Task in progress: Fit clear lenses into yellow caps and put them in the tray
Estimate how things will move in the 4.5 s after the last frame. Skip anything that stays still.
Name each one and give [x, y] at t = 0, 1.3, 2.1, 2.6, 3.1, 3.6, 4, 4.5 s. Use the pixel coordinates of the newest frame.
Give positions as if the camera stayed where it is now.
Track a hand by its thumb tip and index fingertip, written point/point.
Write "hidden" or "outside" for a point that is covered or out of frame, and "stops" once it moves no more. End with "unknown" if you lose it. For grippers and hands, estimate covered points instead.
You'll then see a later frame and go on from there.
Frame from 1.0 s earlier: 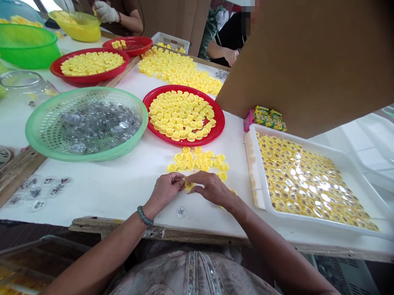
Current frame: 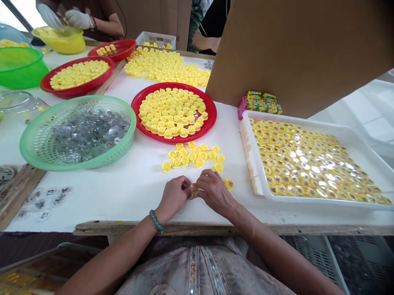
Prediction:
yellow cap: [193, 190] hidden hidden hidden hidden hidden hidden [214, 192]
yellow cap: [167, 166] [174, 180] [176, 182] [178, 182] [184, 188] stops
clear printed lens: hidden hidden [182, 184] [193, 184] [190, 187] [183, 185] stops
left hand: [194, 190]/[192, 189] [175, 179]/[175, 172] [182, 181]/[181, 186] [174, 179]/[174, 180] [179, 187]/[184, 183] [179, 184]/[185, 182] stops
right hand: [194, 192]/[197, 192] [190, 190]/[187, 189] [182, 188]/[180, 179] [190, 190]/[192, 178] [192, 192]/[189, 181] [188, 191]/[186, 191] [189, 195]/[182, 194] [190, 198]/[182, 195]

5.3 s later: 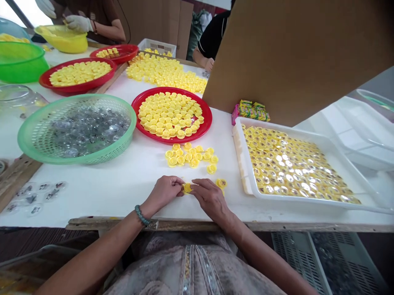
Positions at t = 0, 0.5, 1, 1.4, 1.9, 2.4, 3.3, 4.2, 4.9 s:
clear printed lens: [188, 187] [188, 189] [191, 188] [192, 189] [200, 183] [194, 185] [86, 184] stops
left hand: [182, 187]/[187, 184] [185, 188]/[189, 186] [188, 186]/[190, 188] [187, 185]/[189, 187] [195, 183]/[196, 177] [190, 182]/[190, 185] [78, 185]/[74, 193] [173, 189]/[175, 193] [156, 186]/[161, 184]
right hand: [194, 191]/[190, 188] [194, 196]/[188, 194] [193, 194]/[191, 192] [196, 193]/[193, 187] [210, 183]/[206, 179] [203, 183]/[195, 187] [166, 200]/[159, 199] [187, 180]/[184, 186] [196, 182]/[190, 184]

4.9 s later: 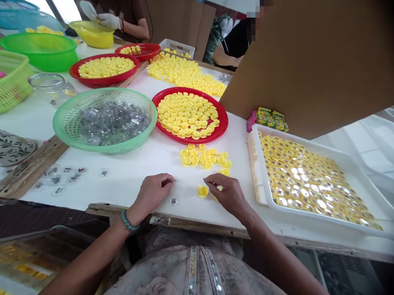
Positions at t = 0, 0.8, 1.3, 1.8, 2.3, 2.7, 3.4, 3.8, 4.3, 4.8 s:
clear printed lens: [175, 201] [175, 201] [175, 201] [173, 201] [194, 200] [209, 197] [207, 196] [205, 197] [208, 203] [208, 192]
left hand: [169, 183]/[174, 182] [181, 183]/[185, 182] [173, 194]/[174, 187] [174, 201]/[173, 199] [194, 202]/[191, 198] [204, 201]/[200, 195] [205, 198]/[199, 192] [204, 198]/[203, 192] [207, 204]/[202, 202] [200, 181]/[206, 181]
right hand: [211, 184]/[205, 185] [211, 171]/[206, 177] [185, 196]/[181, 197] [192, 173]/[189, 174] [195, 203]/[194, 199] [210, 200]/[208, 198] [209, 193]/[207, 197] [206, 198]/[206, 201] [205, 211]/[206, 201] [209, 196]/[208, 190]

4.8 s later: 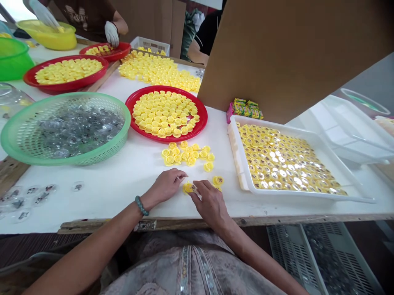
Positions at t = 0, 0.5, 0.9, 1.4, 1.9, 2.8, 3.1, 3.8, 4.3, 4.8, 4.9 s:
yellow cap: hidden hidden hidden [204, 190] hidden hidden [220, 188] [217, 190] [216, 188] [212, 188] [212, 187]
yellow cap: [188, 188] [186, 189] [186, 189] [188, 189] [195, 188] [218, 187] [212, 184] hidden hidden hidden hidden
yellow cap with lens: [218, 180] [218, 180] [218, 180] [218, 180] hidden hidden hidden [229, 196] [231, 188] stops
yellow cap with lens: [218, 188] [218, 188] [218, 188] hidden hidden hidden [231, 198] hidden hidden [237, 203] [257, 187]
clear printed lens: hidden hidden hidden hidden hidden hidden [225, 188] [223, 188] [222, 188] [216, 187] [216, 187]
clear printed lens: [191, 188] [186, 187] [185, 187] [189, 189] [198, 189] [223, 187] [217, 184] hidden hidden hidden hidden
left hand: [182, 179]/[189, 178] [186, 184]/[189, 184] [189, 187]/[186, 185] [188, 185]/[183, 184] [195, 189]/[199, 184] [217, 187]/[221, 181] [213, 189]/[214, 181] [223, 195]/[227, 189] [225, 195]/[226, 186] [221, 194]/[222, 185] [221, 193]/[221, 184]
right hand: [193, 192]/[192, 186] [190, 191]/[187, 189] [189, 189]/[189, 194] [208, 196]/[202, 189] [208, 190]/[210, 174] [221, 195]/[224, 177] [221, 206]/[229, 179] [223, 204]/[229, 194] [229, 200]/[229, 197] [236, 205]/[238, 202] [252, 191]/[255, 183]

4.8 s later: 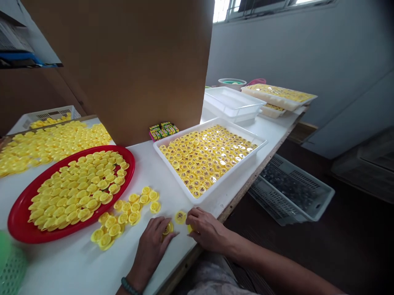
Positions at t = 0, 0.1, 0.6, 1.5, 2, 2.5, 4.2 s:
yellow cap: [167, 229] [168, 227] [168, 228] [164, 227] [164, 225] [161, 238] [198, 144]
yellow cap with lens: [180, 217] [180, 217] [180, 217] [176, 226] [188, 154] hidden hidden
yellow cap with lens: [190, 228] [191, 204] [181, 160] hidden hidden hidden hidden
clear printed lens: [167, 228] [168, 226] [168, 227] [163, 226] [164, 225] [161, 237] [198, 143]
left hand: [174, 231]/[172, 220] [174, 230]/[172, 219] [173, 231]/[172, 219] [170, 230]/[166, 218] [170, 231]/[166, 217] [160, 240]/[152, 221] unknown
right hand: [190, 232]/[189, 227] [189, 211]/[187, 203] [184, 164]/[180, 159] [180, 225]/[176, 222] [190, 157]/[186, 153] [165, 241]/[152, 227] [200, 148]/[195, 141]

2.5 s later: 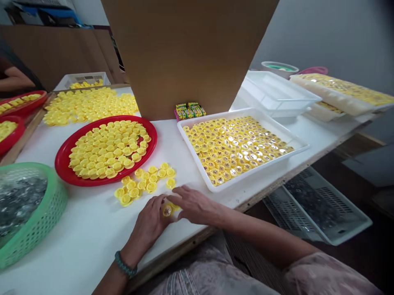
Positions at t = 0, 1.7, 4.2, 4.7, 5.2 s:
yellow cap: [175, 212] [224, 132] hidden hidden hidden
yellow cap: [167, 210] hidden [227, 131] [227, 132] hidden
clear printed lens: [175, 211] [224, 131] hidden hidden hidden
clear printed lens: [167, 210] hidden [227, 131] [227, 132] hidden
right hand: [178, 215]/[168, 200] [225, 137]/[221, 128] [225, 133]/[224, 128] [226, 134]/[224, 131] [224, 137]/[218, 130]

